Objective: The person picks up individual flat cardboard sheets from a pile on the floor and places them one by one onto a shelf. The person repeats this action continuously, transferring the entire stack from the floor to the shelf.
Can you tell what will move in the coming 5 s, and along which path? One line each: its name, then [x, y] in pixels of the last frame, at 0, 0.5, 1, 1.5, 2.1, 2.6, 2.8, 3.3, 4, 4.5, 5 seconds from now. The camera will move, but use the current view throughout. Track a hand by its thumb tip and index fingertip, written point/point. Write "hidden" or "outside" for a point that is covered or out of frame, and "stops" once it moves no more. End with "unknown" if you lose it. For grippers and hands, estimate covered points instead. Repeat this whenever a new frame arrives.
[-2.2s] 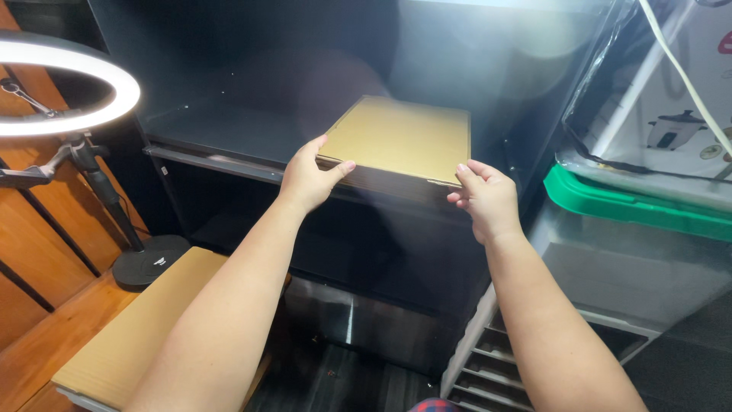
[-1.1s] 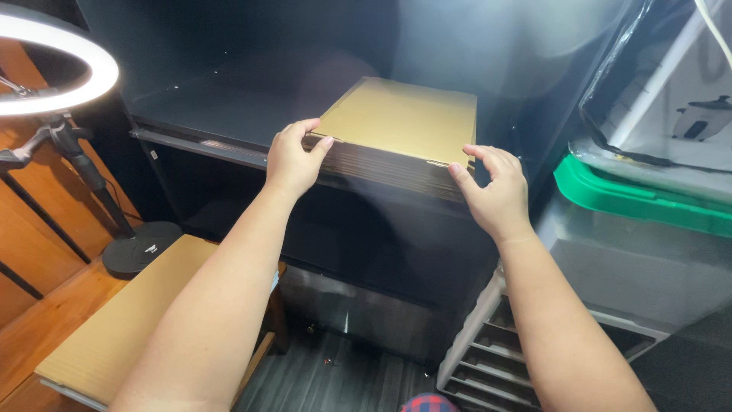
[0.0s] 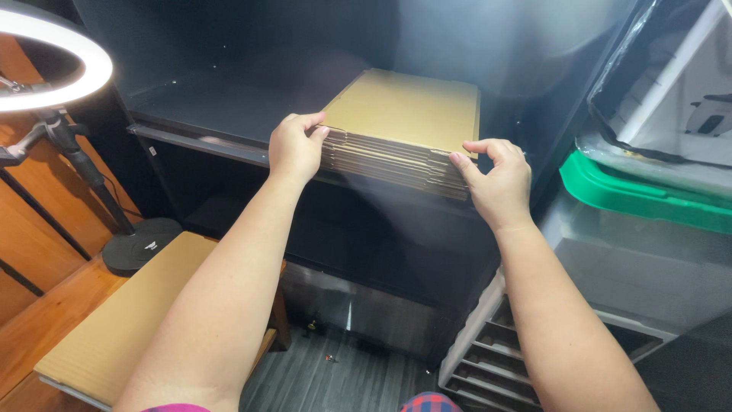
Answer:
flat brown cardboard sheet: [135, 311] [135, 311] [135, 311] [135, 311] [135, 311] [135, 311] [135, 311] [135, 311] [135, 311] [135, 311] [139, 332]
left hand: [325, 129]/[322, 118] [314, 132]/[323, 120] [305, 147]/[315, 116] [190, 286]/[195, 272] [92, 369]/[95, 356] [86, 377]/[61, 364] [83, 377]/[48, 366] [77, 379]/[40, 362] [72, 371]/[32, 363] stops
right hand: [455, 154]/[464, 147] [456, 156]/[466, 147] [456, 162]/[470, 144] [452, 213]/[460, 203] [277, 292]/[273, 286] [195, 364]/[193, 344] [186, 374]/[186, 353] [183, 378]/[186, 354] [185, 378]/[189, 353] [188, 378]/[192, 353] [216, 359]/[233, 331]

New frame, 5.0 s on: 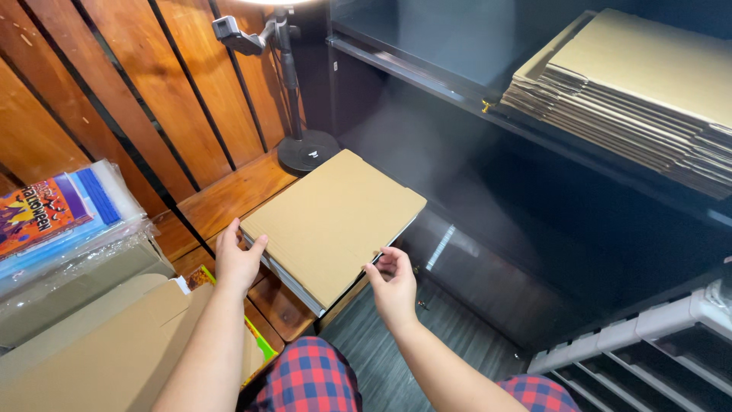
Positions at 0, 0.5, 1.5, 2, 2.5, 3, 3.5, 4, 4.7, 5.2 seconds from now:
flat brown cardboard sheet: [333, 223] [334, 221] [340, 213] [340, 214] [345, 206] [375, 126] [582, 52] [684, 69] [694, 74] [692, 65]
left hand: [264, 238]/[236, 221] [259, 235]/[240, 225] [277, 246]/[264, 261] [281, 249]/[268, 262] [278, 246]/[267, 227] [291, 191]/[272, 162] [478, 94]/[447, 68] [573, 84]/[546, 62] [554, 77]/[538, 54] [563, 68]/[564, 54]
right hand: [366, 267]/[383, 249] [371, 264]/[386, 252] [403, 239]/[403, 234] [390, 261]/[401, 253] [399, 257]/[406, 245] [454, 195]/[459, 176] [671, 136]/[685, 114] outside outside outside

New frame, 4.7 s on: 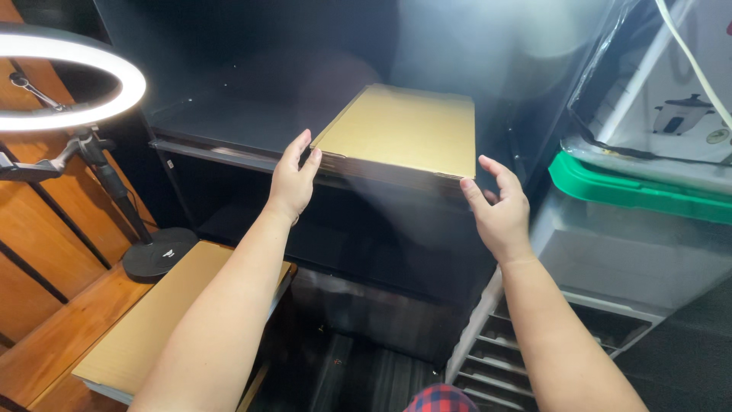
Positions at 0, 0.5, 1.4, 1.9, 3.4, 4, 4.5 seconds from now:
flat brown cardboard sheet: [405, 128] [409, 121] [410, 116] [403, 119] [392, 118] stops
flat brown cardboard sheet: [160, 318] [160, 318] [160, 318] [160, 318] [160, 318] [59, 357] [33, 361]
left hand: [318, 148]/[307, 132] [330, 138]/[331, 127] [331, 133]/[333, 127] [329, 147]/[327, 127] [86, 378]/[71, 363] [76, 383]/[75, 363] [73, 382]/[75, 362]
right hand: [463, 179]/[481, 157] [464, 168]/[473, 150] [461, 159]/[468, 144] [464, 161]/[467, 150] [247, 364]/[250, 345] [216, 394]/[219, 394] [204, 401]/[215, 405]

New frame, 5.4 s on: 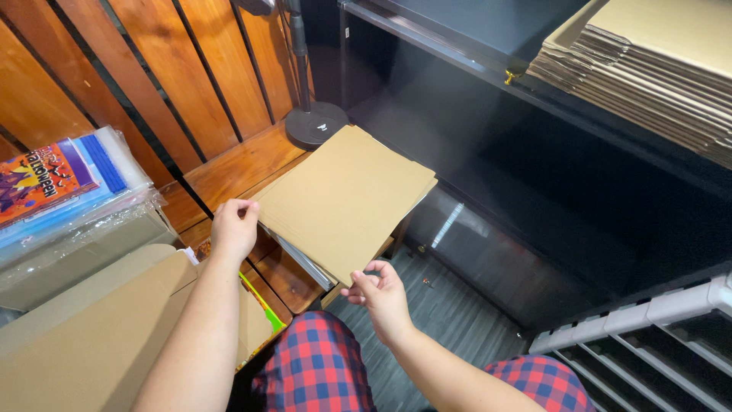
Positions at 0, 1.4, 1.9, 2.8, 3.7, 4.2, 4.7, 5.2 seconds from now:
flat brown cardboard sheet: [344, 201] [344, 196] [345, 196] [345, 194] [346, 193] [383, 148] [556, 11] outside
left hand: [254, 204]/[253, 206] [292, 236]/[279, 252] [291, 234]/[278, 252] [292, 233]/[277, 252] [293, 247]/[276, 246] [278, 202]/[272, 181] [395, 86]/[385, 52] [601, 72]/[541, 1]
right hand: [355, 272]/[365, 271] [409, 240]/[409, 238] [410, 241]/[409, 238] [409, 241]/[407, 240] [406, 237]/[410, 226] [446, 201]/[443, 186] [639, 110]/[640, 92] outside

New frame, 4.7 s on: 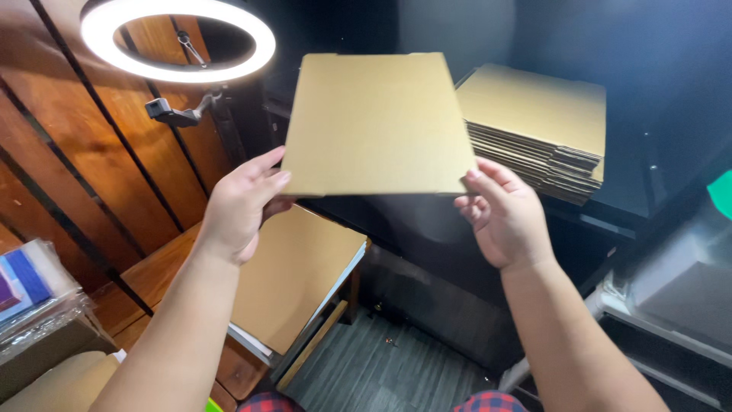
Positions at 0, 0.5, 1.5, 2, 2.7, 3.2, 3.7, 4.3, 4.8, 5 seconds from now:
flat brown cardboard sheet: [376, 120] [490, 98] [522, 115] [522, 113] [528, 105] stops
left hand: [289, 175]/[282, 150] [438, 148]/[393, 103] [446, 127]/[420, 107] [446, 130]/[432, 102] [451, 116]/[447, 104] [452, 116]/[449, 106] [452, 115]/[448, 105] [451, 124]/[450, 107] [450, 134]/[450, 103] [441, 139]/[437, 106]
right hand: [468, 171]/[469, 158] [574, 157]/[579, 149] [607, 178]/[649, 155] [579, 178]/[611, 146] [579, 157]/[603, 134] [580, 154]/[598, 136] [581, 151]/[597, 136] [583, 153]/[597, 137] [583, 155]/[598, 137] [598, 158]/[627, 135]

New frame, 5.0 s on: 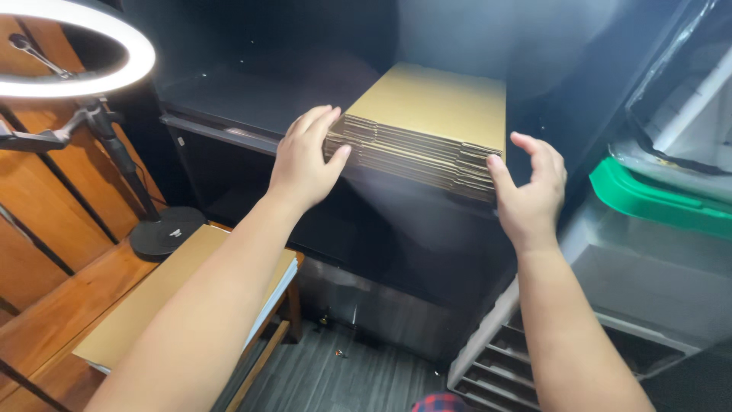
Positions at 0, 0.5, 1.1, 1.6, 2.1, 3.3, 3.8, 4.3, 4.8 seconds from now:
flat brown cardboard sheet: [166, 295] [166, 295] [166, 295] [166, 295] [166, 295] [166, 295] [163, 318] stops
left hand: [345, 147]/[337, 112] [141, 309]/[135, 293] [88, 359]/[85, 348] [101, 365]/[89, 348] [101, 366]/[85, 347] [100, 366]/[82, 347] [97, 362]/[70, 348] [86, 360]/[84, 383] [104, 373]/[101, 398]
right hand: [493, 157]/[514, 133] [364, 244]/[365, 239] [255, 334]/[253, 329] [206, 397]/[210, 357] [221, 396]/[211, 358] [223, 401]/[211, 360] [234, 361]/[249, 332] [242, 348]/[263, 315] [264, 327]/[273, 303]

